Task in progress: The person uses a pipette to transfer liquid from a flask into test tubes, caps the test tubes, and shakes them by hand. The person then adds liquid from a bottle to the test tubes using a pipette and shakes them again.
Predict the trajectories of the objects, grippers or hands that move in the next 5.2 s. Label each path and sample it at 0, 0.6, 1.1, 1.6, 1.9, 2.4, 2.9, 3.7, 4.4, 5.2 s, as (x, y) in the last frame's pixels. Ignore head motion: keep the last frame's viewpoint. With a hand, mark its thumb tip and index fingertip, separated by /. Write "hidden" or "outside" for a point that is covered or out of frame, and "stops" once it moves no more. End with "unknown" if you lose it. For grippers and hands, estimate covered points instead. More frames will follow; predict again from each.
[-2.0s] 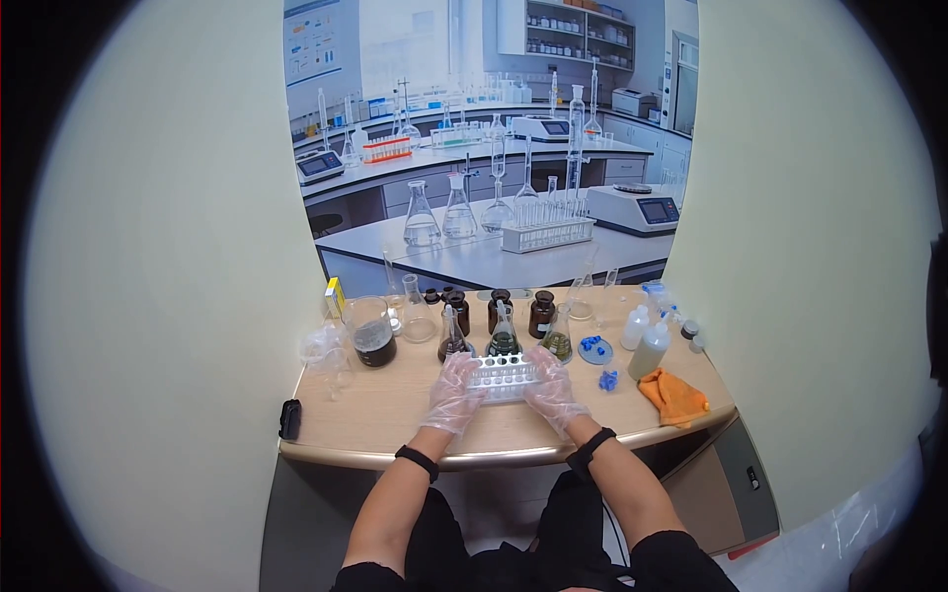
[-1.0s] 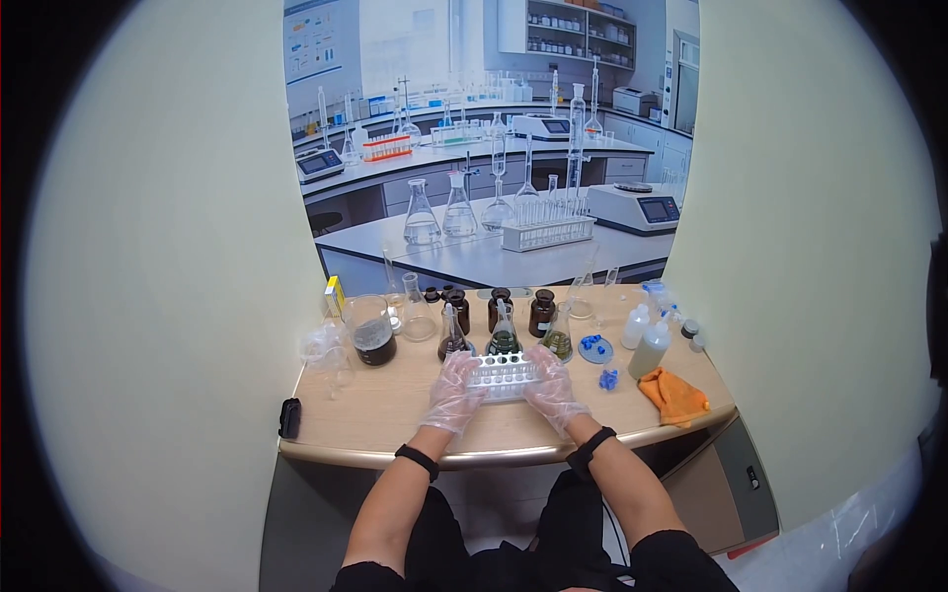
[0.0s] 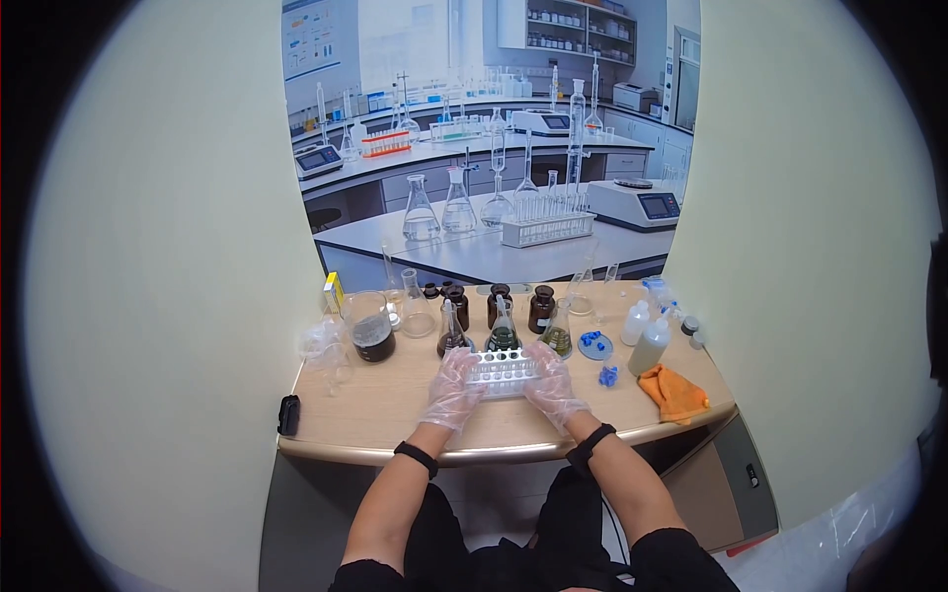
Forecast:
left hand: (485, 390)/(476, 360) (484, 390)/(475, 360) (486, 388)/(473, 356) (461, 401)/(454, 406) (444, 425)/(444, 408) (450, 412)/(448, 415) (457, 411)/(461, 421) (486, 422)/(489, 440) (479, 422)/(476, 416) (486, 421)/(486, 425)
right hand: (528, 382)/(526, 353) (530, 379)/(527, 351) (529, 382)/(532, 342) (564, 406)/(568, 382) (572, 411)/(569, 408) (581, 415)/(574, 408) (561, 409)/(560, 403) (647, 447)/(641, 445) (639, 444)/(629, 438) (539, 367)/(541, 353)

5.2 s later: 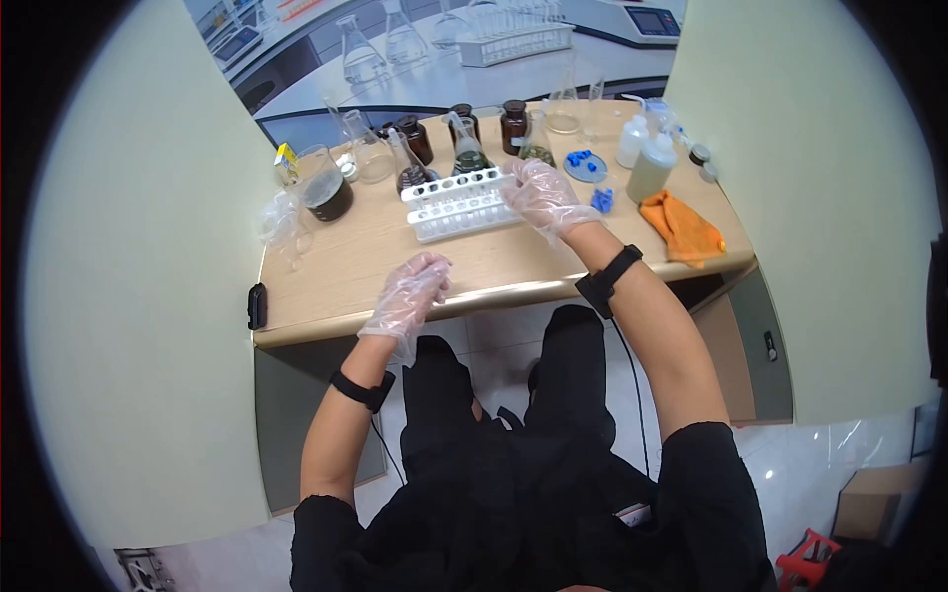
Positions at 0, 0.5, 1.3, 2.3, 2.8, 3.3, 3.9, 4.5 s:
clear plastic pipette: hidden (528, 120) (528, 120) (536, 117) (529, 108) (537, 107) (537, 109) (538, 93)
left hand: (444, 264)/(447, 268) (449, 265)/(448, 257) (470, 252)/(471, 253) stops
right hand: (506, 189)/(509, 173) (502, 156)/(509, 155) (513, 132)/(525, 139) (531, 105)/(550, 114) (531, 87)/(552, 91) (548, 78)/(569, 83) (548, 78)/(568, 85) (560, 73)/(588, 98)

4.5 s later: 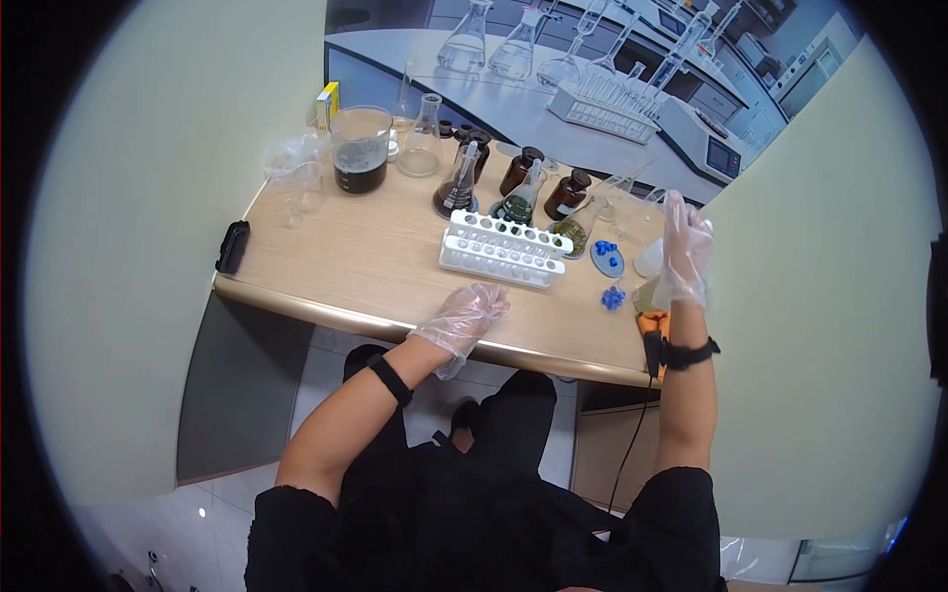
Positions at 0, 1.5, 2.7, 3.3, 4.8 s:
clear plastic pipette: (637, 198) (559, 283) (606, 172) (583, 176) (604, 174)
right hand: (667, 195)/(670, 224) (591, 266)/(607, 295) (636, 156)/(645, 169) (582, 169)/(592, 175) (620, 157)/(633, 168)

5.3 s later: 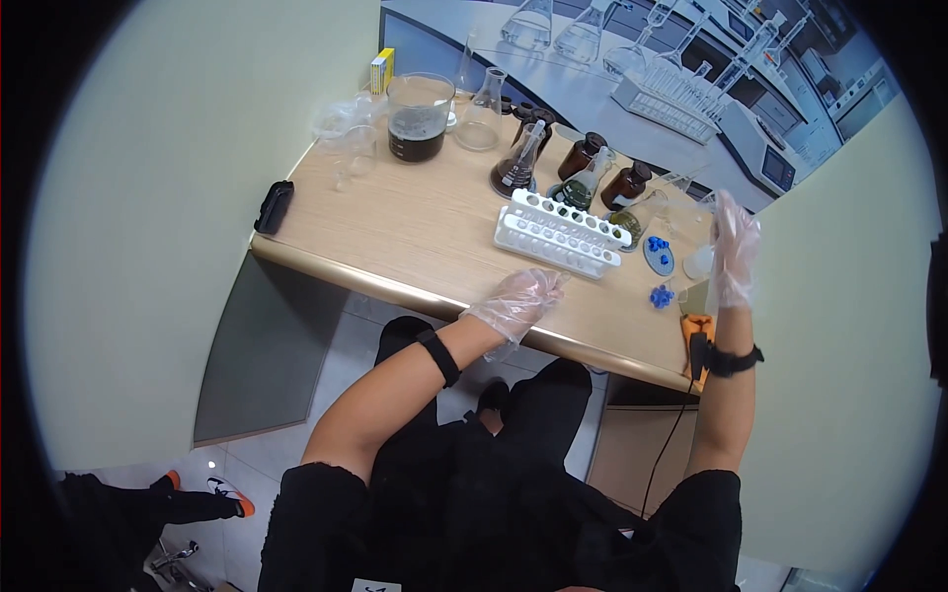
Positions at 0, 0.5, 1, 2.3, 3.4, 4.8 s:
clear plastic pipette: (690, 201) (658, 266) (628, 275) (626, 280) (628, 278) hidden
right hand: (729, 198)/(716, 210) (693, 249)/(691, 281) (666, 261)/(679, 301) (662, 271)/(670, 302) (670, 276)/(676, 297) (611, 136)/(611, 140)

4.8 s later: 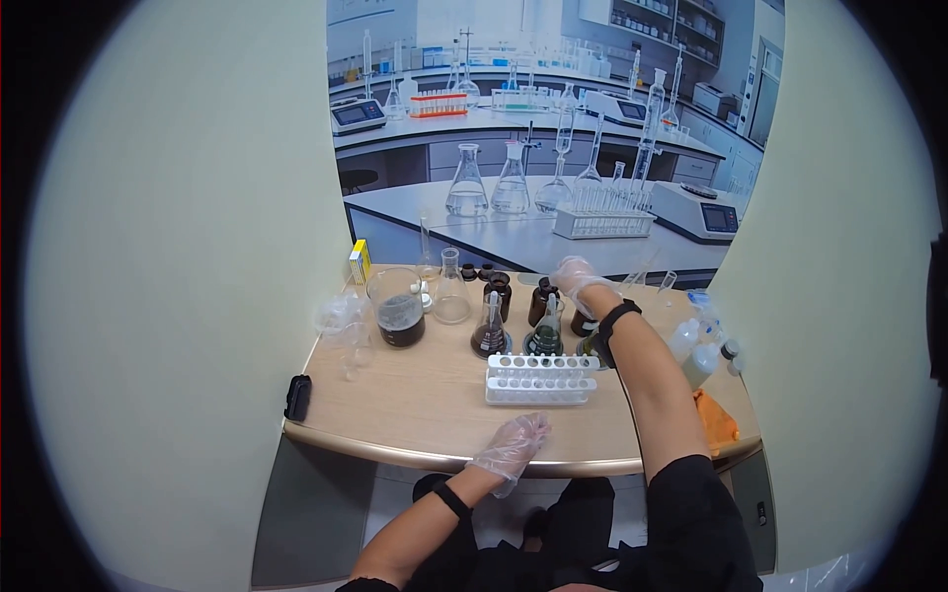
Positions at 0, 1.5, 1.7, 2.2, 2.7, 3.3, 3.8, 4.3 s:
clear plastic pipette: hidden (582, 268) (580, 269) (580, 268) (590, 261) (599, 388) (584, 408) (583, 409)
right hand: (555, 277)/(559, 279) (590, 246)/(603, 258) (590, 246)/(604, 254) (589, 246)/(602, 257) (606, 245)/(617, 252) (634, 369)/(641, 370) (620, 393)/(624, 395) (618, 396)/(622, 397)

